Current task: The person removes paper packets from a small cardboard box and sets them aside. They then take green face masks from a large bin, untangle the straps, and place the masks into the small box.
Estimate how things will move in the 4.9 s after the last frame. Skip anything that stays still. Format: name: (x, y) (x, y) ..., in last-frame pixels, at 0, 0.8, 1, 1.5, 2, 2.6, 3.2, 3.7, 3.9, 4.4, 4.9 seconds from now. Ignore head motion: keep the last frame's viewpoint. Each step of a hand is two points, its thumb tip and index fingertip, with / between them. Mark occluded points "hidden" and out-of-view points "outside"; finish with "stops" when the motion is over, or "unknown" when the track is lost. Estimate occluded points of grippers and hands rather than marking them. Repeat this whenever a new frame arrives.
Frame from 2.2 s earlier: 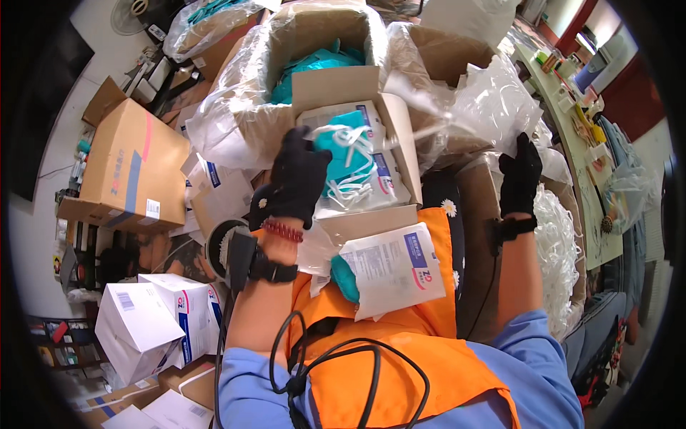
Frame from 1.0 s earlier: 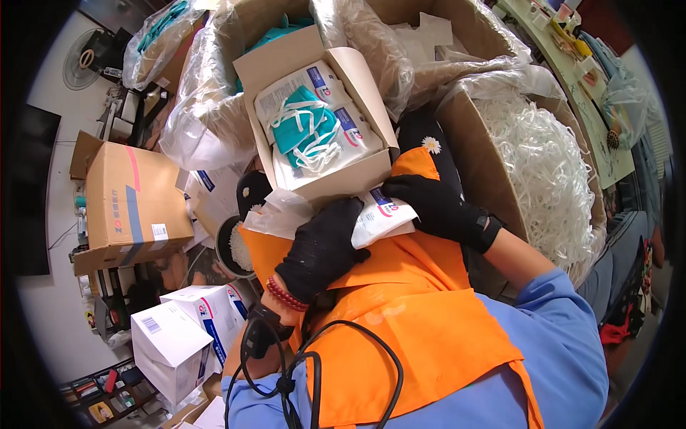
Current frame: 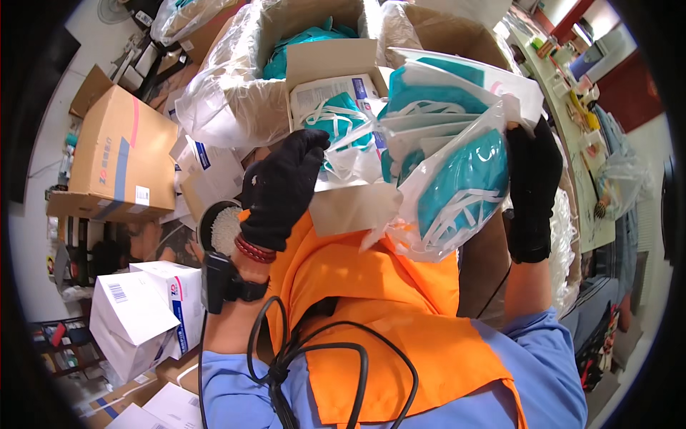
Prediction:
bunch of white and clear mask packets: (456, 150) (398, 118) (402, 127) (398, 123) (430, 117) (444, 118) (435, 109) (483, 114) (478, 111) (464, 109) (454, 117)
teal mask with white straps: (463, 188) (398, 143) (412, 165) (404, 158) (437, 143) (452, 143) (425, 126) (368, 139) (374, 133) (401, 185) (373, 176)
left hand: (320, 154)/(321, 139) (306, 138)/(292, 116) (322, 136)/(308, 95) (347, 132)/(339, 93) (328, 126)/(319, 99) (368, 144)/(370, 130) (383, 159)/(379, 147) (332, 137)/(326, 138) (356, 114)/(354, 98) (384, 133)/(390, 134) (348, 119)/(348, 110)
right hand: (507, 125)/(513, 114) (447, 83)/(449, 75) (448, 89)/(452, 83) (441, 103)/(446, 99) (465, 87)/(472, 83) (485, 88)/(487, 88) (478, 83)/(481, 84) (530, 90)/(524, 88) (518, 89)/(513, 87) (497, 86)/(494, 87) (488, 89)/(489, 88)

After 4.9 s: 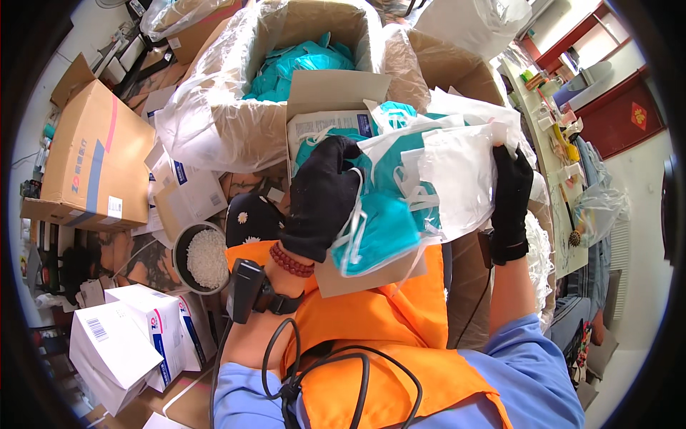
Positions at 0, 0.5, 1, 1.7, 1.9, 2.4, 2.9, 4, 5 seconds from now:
bunch of white and clear mask packets: (456, 166) (434, 180) (476, 162) (478, 165) (476, 171) (447, 187) (457, 171) (464, 201) (527, 236)
teal mask with white straps: (377, 232) (379, 253) (360, 209) (352, 213) (361, 216) (380, 224) (386, 229) (365, 242) (403, 222)
left hand: (354, 167)/(355, 157) (400, 198)/(398, 176) (330, 170)/(333, 154) (324, 153)/(320, 135) (378, 176)/(373, 144) (393, 183)/(396, 166) (392, 187)/(414, 166) (391, 166)/(401, 142) (394, 183)/(397, 166)
right hand: (497, 145)/(495, 142) (469, 156)/(465, 149) (507, 159)/(503, 153) (512, 163)/(508, 156) (509, 162)/(504, 154) (474, 176)/(474, 164) (492, 163)/(490, 156) (500, 174)/(503, 156) (460, 178)/(465, 159)

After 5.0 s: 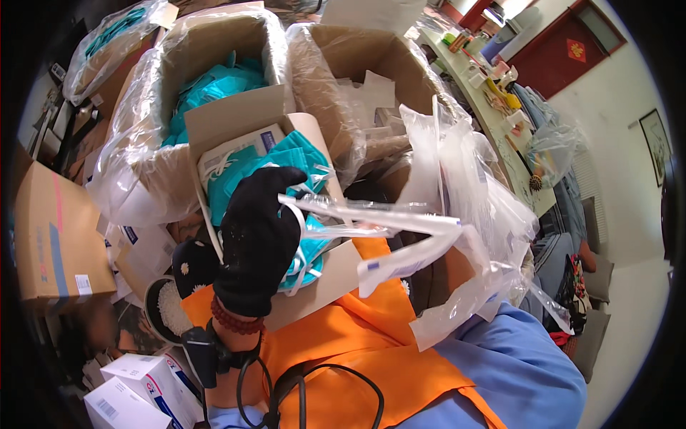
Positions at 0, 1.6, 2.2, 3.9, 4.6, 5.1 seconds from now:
bunch of white and clear mask packets: (477, 209) (375, 94) stops
stack of teal masks with white straps: (295, 163) (295, 163) (295, 163) (78, 262) (263, 211) (277, 212)
teal mask with white straps: (304, 253) (308, 242) (290, 252) stops
left hand: (309, 199)/(306, 180) (284, 240)/(283, 215) (212, 212)/(210, 200) (82, 218)/(81, 228) (198, 223)/(205, 177) (243, 204)/(225, 174)
right hand: (392, 165)/(392, 145) (423, 106)/(422, 104) (341, 145)/(342, 126) (319, 225)/(324, 199) (357, 174)/(360, 159) (328, 230)/(315, 208)

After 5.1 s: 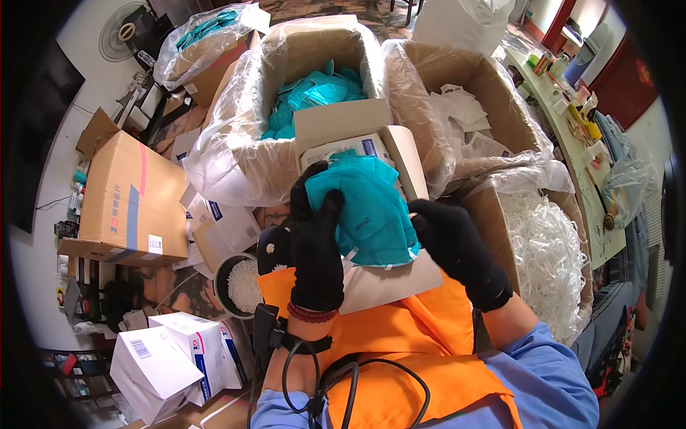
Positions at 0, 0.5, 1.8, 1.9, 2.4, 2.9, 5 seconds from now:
stack of teal masks with white straps: (367, 209) (404, 203) (468, 153) (470, 152) (469, 157) (482, 140) (574, 254)
left hand: (340, 196)/(326, 169) (389, 218)/(378, 186) (380, 250)/(389, 247) (383, 254)/(396, 248) (394, 263)/(407, 250) (398, 259)/(415, 254) (241, 293)/(244, 293)
right hand: (409, 231)/(401, 210) (409, 211)/(406, 195) (476, 154)/(466, 144) (478, 155)/(468, 145) (473, 167)/(472, 142) (487, 144)/(489, 132) (543, 277)/(525, 258)

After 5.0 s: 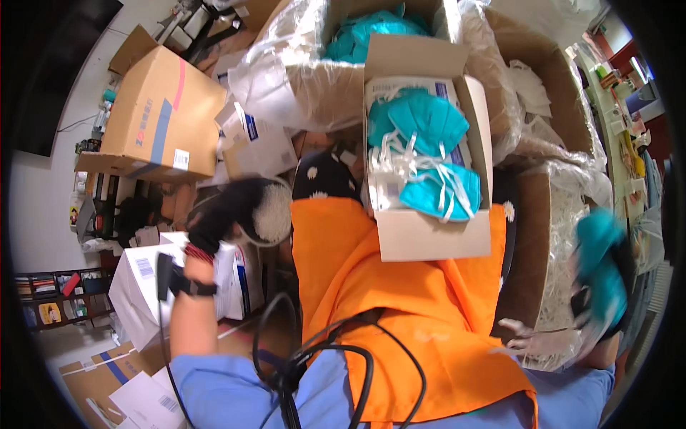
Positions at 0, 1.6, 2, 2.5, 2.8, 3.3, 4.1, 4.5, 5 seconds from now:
stack of teal masks with white straps: (600, 268) (532, 85) (541, 88) (445, 282) (430, 265) (468, 318) (537, 163) (510, 167) (457, 234)
left hand: (270, 218)/(273, 218) (441, 176)/(457, 177) (441, 200)/(450, 211) (431, 221)/(437, 213) (419, 241)/(437, 227) (412, 321)/(416, 309) (255, 211)/(248, 199) (385, 158)/(407, 173) (458, 224)/(467, 191)
right hand: (579, 277)/(567, 251) (561, 74)/(534, 66) (568, 89)/(550, 72) (467, 279)/(445, 242) (449, 274)/(442, 241) (484, 316)/(452, 310) (565, 183)/(564, 150) (544, 152)/(520, 141) (516, 195)/(557, 129)

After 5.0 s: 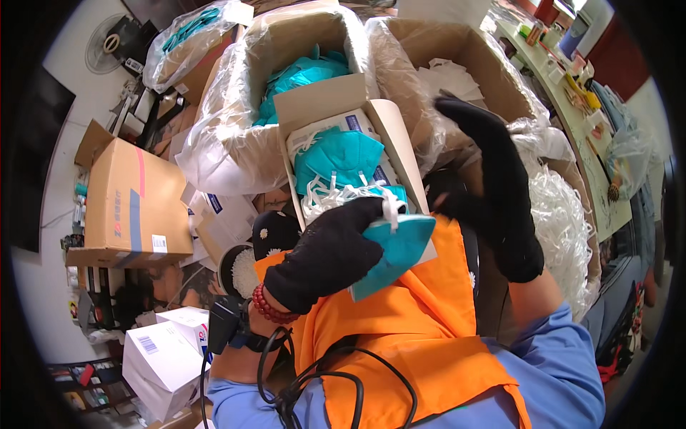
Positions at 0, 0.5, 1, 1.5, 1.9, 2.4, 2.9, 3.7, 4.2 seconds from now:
stack of teal masks with white straps: (392, 252) (391, 261) (356, 246) (286, 214) (242, 192) (311, 249) (327, 241) (296, 225) (206, 194)
left hand: (388, 244)/(392, 209) (375, 246)/(384, 222) (355, 185)/(342, 198) (347, 162)/(345, 149) (202, 141)/(204, 161) (326, 171)/(335, 173) (317, 163)/(316, 175) (291, 171)/(293, 147) (236, 169)/(226, 173)
right hand: (424, 200)/(444, 116) (393, 261)/(389, 223) (408, 241)/(405, 235) (330, 252)/(328, 249) (366, 246)/(370, 201) (332, 247)/(323, 220) (376, 238)/(378, 224) (334, 260)/(324, 275) (394, 356)/(376, 356)

